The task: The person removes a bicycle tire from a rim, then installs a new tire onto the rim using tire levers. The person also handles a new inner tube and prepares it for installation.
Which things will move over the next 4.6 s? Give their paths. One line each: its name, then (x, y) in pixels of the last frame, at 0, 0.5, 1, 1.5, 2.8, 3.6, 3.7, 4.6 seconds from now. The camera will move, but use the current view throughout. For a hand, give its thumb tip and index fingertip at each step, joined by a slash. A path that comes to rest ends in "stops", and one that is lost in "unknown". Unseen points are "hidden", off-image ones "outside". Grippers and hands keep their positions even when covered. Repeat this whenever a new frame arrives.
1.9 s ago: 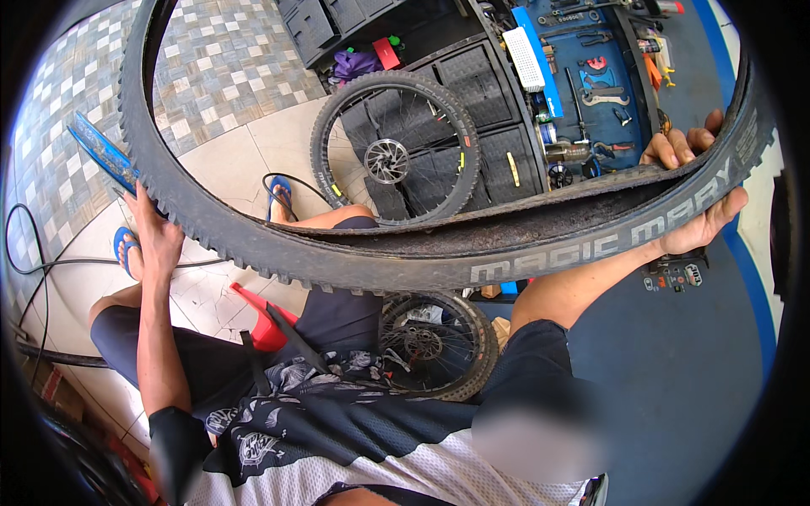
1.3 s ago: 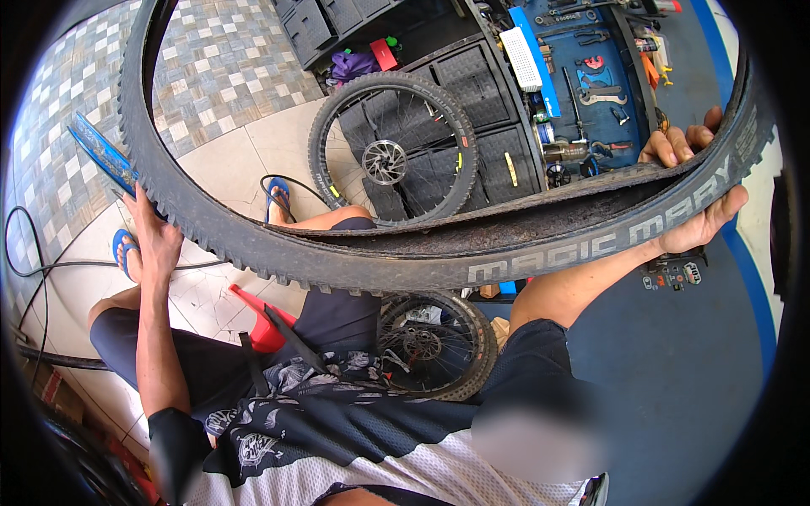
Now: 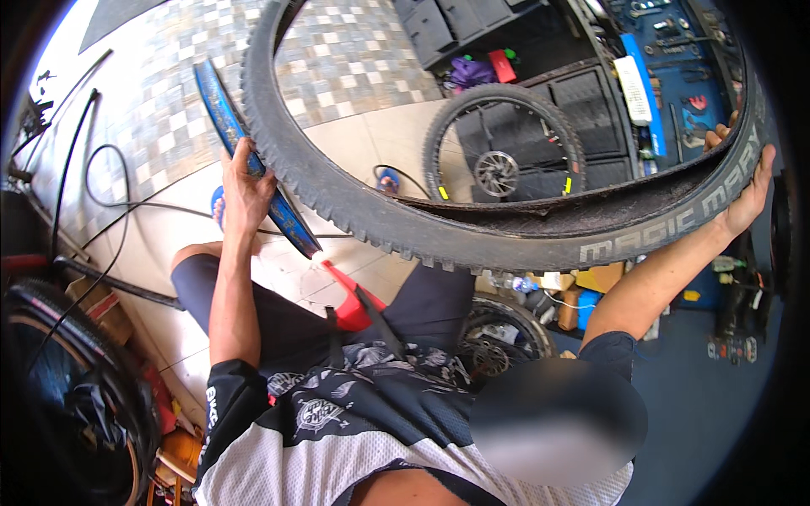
black knobby Magic Mary tire: (500, 221) (439, 89) (376, 115) (381, 111) (363, 139) (340, 80) (328, 55) (367, 135)
spoked wheel with blue rim tape: (256, 162) (263, 151) (286, 147) (288, 142) (268, 150) (254, 156) (258, 155) (272, 150)
left hand: (269, 173)/(259, 152) (260, 163)/(262, 142) (282, 163)/(285, 117) (288, 151)/(283, 108) (259, 159)/(250, 117) (256, 175)/(242, 132) (254, 170)/(246, 127) (277, 177)/(269, 125)
right hand: (762, 152)/(735, 115) (521, 65)/(510, 67) (382, 101)/(413, 77) (405, 76)/(427, 63) (405, 115)/(410, 95) (357, 11)/outside (357, 76)/(403, 43) (390, 102)/(416, 74)

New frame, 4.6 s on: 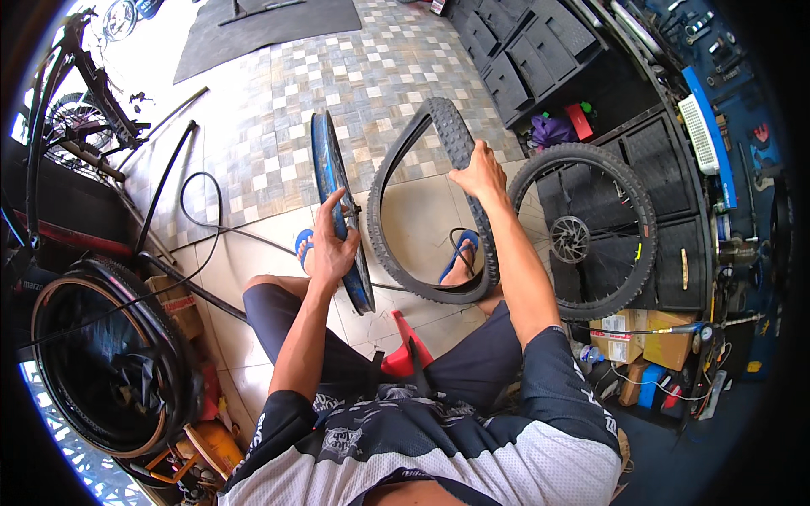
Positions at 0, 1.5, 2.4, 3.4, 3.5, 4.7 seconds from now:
black knobby Magic Mary tire: (434, 200) (417, 199) (424, 203) (419, 211) stops
spoked wheel with blue rim tape: (342, 210) (342, 206) (321, 208) (329, 216) (331, 217) (355, 223)
left hand: (345, 232)/(339, 189) (300, 183)/(336, 182) (292, 199)/(285, 188) (308, 225)/(301, 205) (314, 232)/(306, 211) (379, 268)/(364, 259)
right hand: (454, 170)/(480, 141) (443, 185)/(473, 143) (439, 199)/(470, 165) (438, 216)/(470, 182) (439, 217)/(471, 183) (446, 221)/(475, 187)

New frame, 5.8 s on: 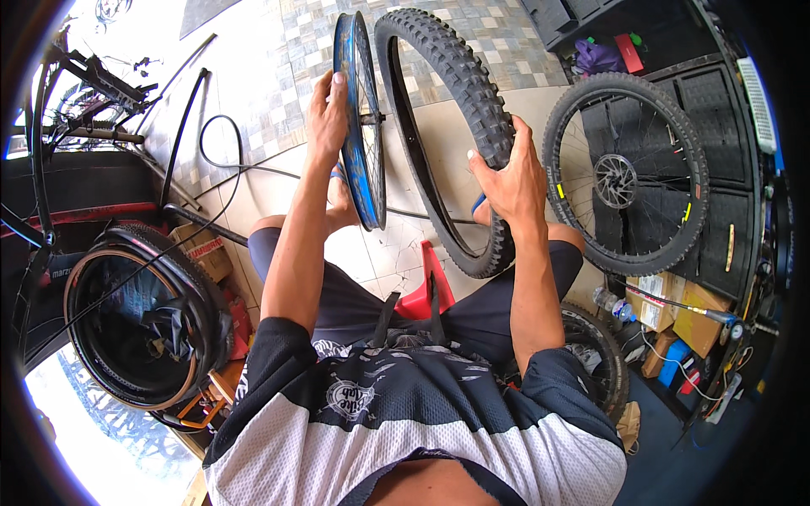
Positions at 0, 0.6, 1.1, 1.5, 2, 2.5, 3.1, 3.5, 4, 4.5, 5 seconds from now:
black knobby Magic Mary tire: (447, 139) (454, 145) (444, 144) (424, 153) (432, 153) (440, 154) (451, 156) stops
spoked wheel with blue rim tape: (361, 120) (366, 106) (373, 146) (373, 149) (401, 160) (419, 156) (431, 160) (431, 155) (432, 149) (431, 152) (431, 159)
left hand: (348, 85)/(335, 81) (379, 134)/(372, 136) (379, 122)/(366, 126) (380, 128)/(374, 133) (394, 132)/(392, 138) (435, 132)/(426, 131) (461, 127)/(449, 128) (431, 89)/(433, 113) (434, 74)/(439, 91) (442, 97)/(444, 115) (459, 124)/(454, 123)
right hand: (475, 154)/(513, 118) (481, 157)/(521, 123) (462, 133)/(505, 89) (431, 147)/(466, 106) (436, 142)/(474, 105) (444, 144)/(485, 109) (467, 135)/(503, 109) (467, 134)/(496, 108) (494, 184)/(477, 186) (498, 161)/(481, 173) (509, 114)/(482, 121)

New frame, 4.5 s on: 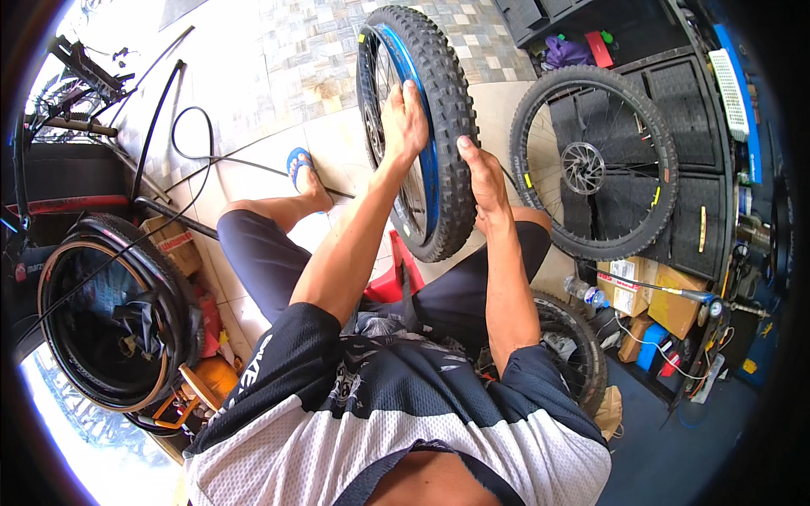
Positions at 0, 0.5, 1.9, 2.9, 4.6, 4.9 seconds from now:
black knobby Magic Mary tire: (420, 133) (419, 135) (385, 119) (394, 116) (394, 114) (395, 109)
spoked wheel with blue rim tape: (399, 133) (398, 139) (362, 124) (369, 121) (374, 121) (375, 114)
left hand: (410, 80)/(412, 98) (426, 104)/(422, 106) (380, 77)/(377, 84) (412, 89)/(406, 101) (411, 73)/(421, 88) (402, 67)/(416, 83)
right hand: (464, 138)/(447, 153) (474, 94)/(449, 103) (441, 39)/(396, 66) (419, 9)/(405, 26) (451, 60)/(431, 82) (445, 64)/(434, 87)

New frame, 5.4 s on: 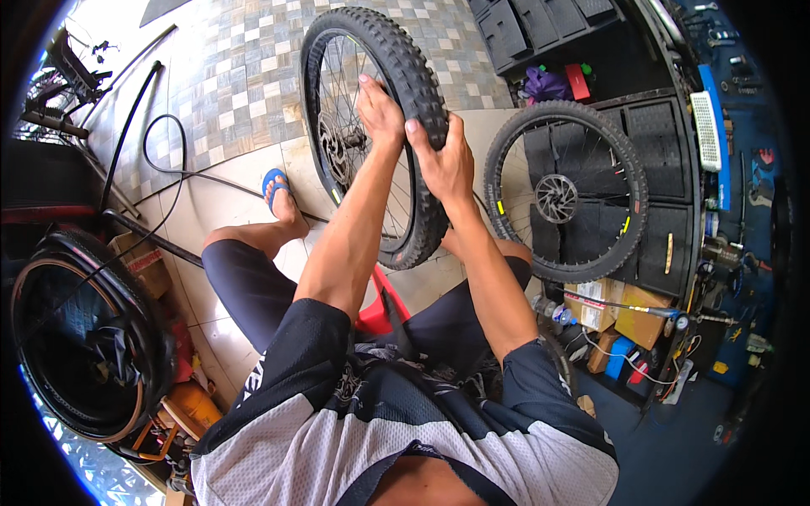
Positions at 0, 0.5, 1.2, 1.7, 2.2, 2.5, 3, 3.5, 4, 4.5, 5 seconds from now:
black knobby Magic Mary tire: (377, 137) (374, 125) (391, 106) (527, 24) (603, 147) (664, 413) (622, 469) (608, 359) (579, 296) (551, 265) (551, 221)
spoked wheel with blue rim tape: (361, 139) (357, 127) (374, 131) (464, 105) (550, 224) (599, 435) (558, 472) (555, 395) (545, 335) (524, 310) (516, 266)
left hand: (362, 75)/(387, 94) (404, 193)/(382, 174) outside unknown
right hand: (412, 126)/(438, 121) (384, 74)/(420, 77) (472, 229)/(511, 181) (607, 211)/(635, 173) unknown

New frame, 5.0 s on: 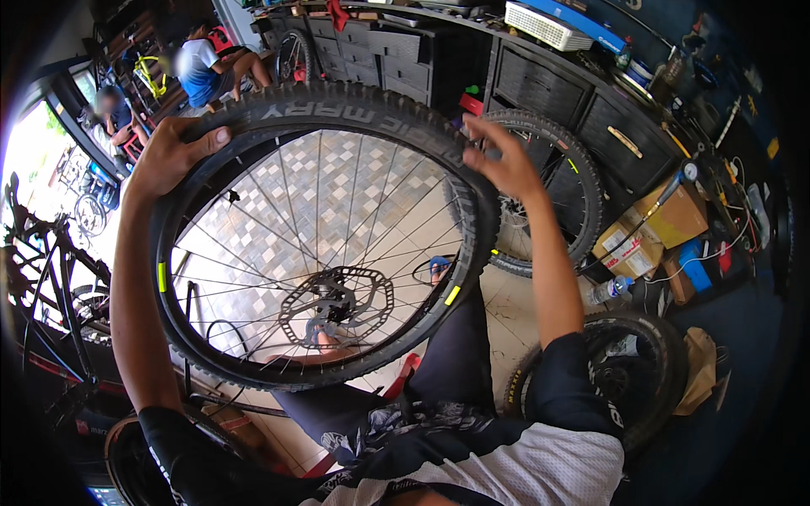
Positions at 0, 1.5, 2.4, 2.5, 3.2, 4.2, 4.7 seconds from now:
black knobby Magic Mary tire: (324, 235) (331, 233) (317, 251) (317, 246) (307, 243) (307, 258) (304, 271)
spoked wheel with blue rim tape: (327, 269) (334, 262) (316, 276) (317, 274) (314, 274) (319, 276) (318, 287)
left hand: (228, 135)/(214, 139) (439, 140)/(398, 127) (391, 139)/(351, 126) (391, 129)/(351, 119) (239, 137)/(216, 140) (270, 116)/(239, 135) (260, 135)/(231, 155)
right hand: (456, 151)/(463, 114) (450, 157)/(449, 145) (398, 147)/(400, 160) (404, 145)/(403, 158) (383, 142)/(404, 103) (270, 112)/(301, 109) (251, 133)/(279, 129)

